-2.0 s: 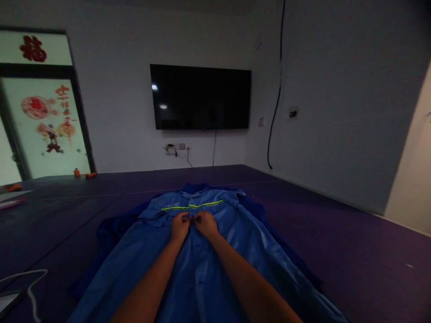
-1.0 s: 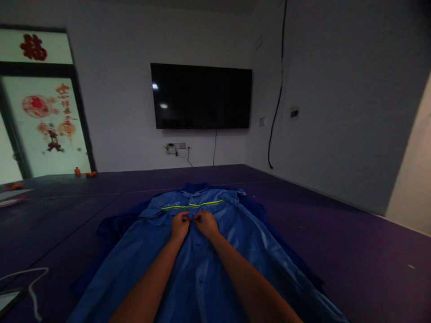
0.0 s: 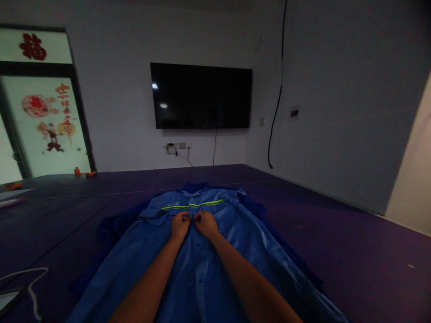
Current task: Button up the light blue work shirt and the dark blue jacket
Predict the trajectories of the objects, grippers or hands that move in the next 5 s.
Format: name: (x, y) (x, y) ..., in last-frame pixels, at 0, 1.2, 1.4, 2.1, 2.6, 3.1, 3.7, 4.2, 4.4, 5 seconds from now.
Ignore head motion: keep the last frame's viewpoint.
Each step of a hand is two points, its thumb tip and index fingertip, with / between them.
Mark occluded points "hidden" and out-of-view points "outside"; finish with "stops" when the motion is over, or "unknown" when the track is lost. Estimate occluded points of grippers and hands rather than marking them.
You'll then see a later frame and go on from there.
left hand: (191, 217)/(190, 213) (189, 221)/(193, 221) (189, 222)/(192, 223) (188, 223)/(190, 223) (187, 225)/(192, 223) (187, 225)/(192, 224) (188, 225)/(191, 226) (187, 222)/(191, 224) (187, 221)/(190, 220) (191, 222)/(189, 218)

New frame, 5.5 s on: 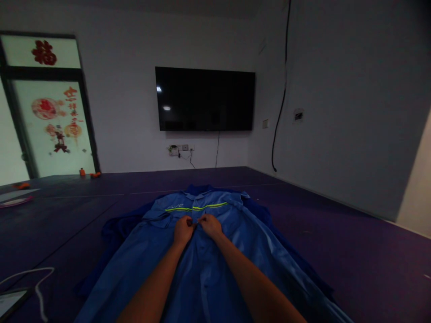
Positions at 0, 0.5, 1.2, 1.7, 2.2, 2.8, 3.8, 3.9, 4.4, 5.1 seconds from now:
left hand: (195, 225)/(193, 222) (194, 222)/(193, 222) (189, 223)/(194, 219) (191, 236)/(193, 229) (194, 252)/(200, 251) (199, 247)/(200, 247) (194, 243)/(199, 244) (194, 243)/(199, 245) (195, 246)/(199, 242) (195, 240)/(196, 242)
right hand: (199, 220)/(199, 223) (199, 225)/(197, 224) (197, 225)/(198, 225) (201, 234)/(198, 232) (198, 248)/(204, 252) (204, 240)/(204, 247) (203, 243)/(202, 245) stops

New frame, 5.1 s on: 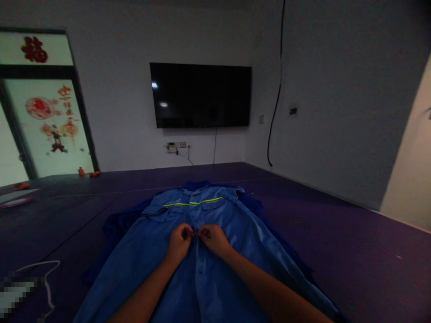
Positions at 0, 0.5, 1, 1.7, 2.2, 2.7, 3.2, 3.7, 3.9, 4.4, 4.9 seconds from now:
left hand: (192, 232)/(193, 234) (189, 238)/(189, 237) (191, 231)/(193, 231) (194, 230)/(194, 244) stops

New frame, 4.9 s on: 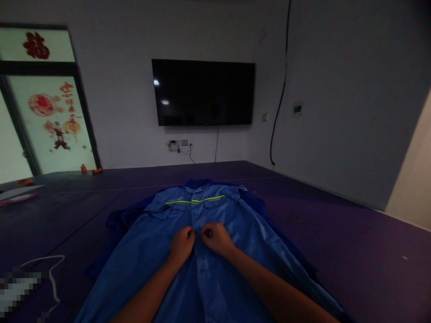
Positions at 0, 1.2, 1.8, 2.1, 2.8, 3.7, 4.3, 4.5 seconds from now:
left hand: (193, 229)/(194, 241) (195, 229)/(196, 240) (196, 229)/(195, 241) (196, 231)/(194, 242) (197, 239)/(194, 242) stops

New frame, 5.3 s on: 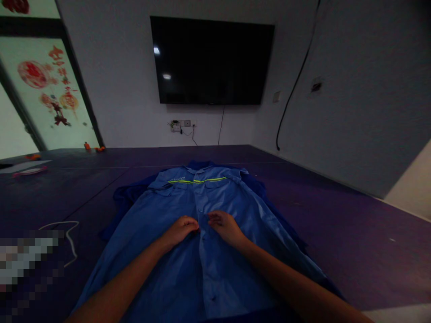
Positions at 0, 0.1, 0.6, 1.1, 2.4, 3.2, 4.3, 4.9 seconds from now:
light blue work shirt: (203, 236) (203, 236) (203, 229) (203, 228) (204, 227) stops
left hand: (198, 225)/(198, 232) (197, 227)/(200, 233) (197, 245)/(197, 244) (198, 247)/(202, 245) (202, 232)/(203, 229) (201, 231)/(204, 229) (201, 232)/(205, 231) (201, 237)/(195, 246)
right hand: (209, 222)/(206, 216) (209, 221)/(206, 217) (201, 238)/(211, 245) (210, 246)/(209, 245) (210, 235)/(207, 237) (208, 236)/(207, 239) (207, 239)/(205, 239) (206, 240)/(203, 239)

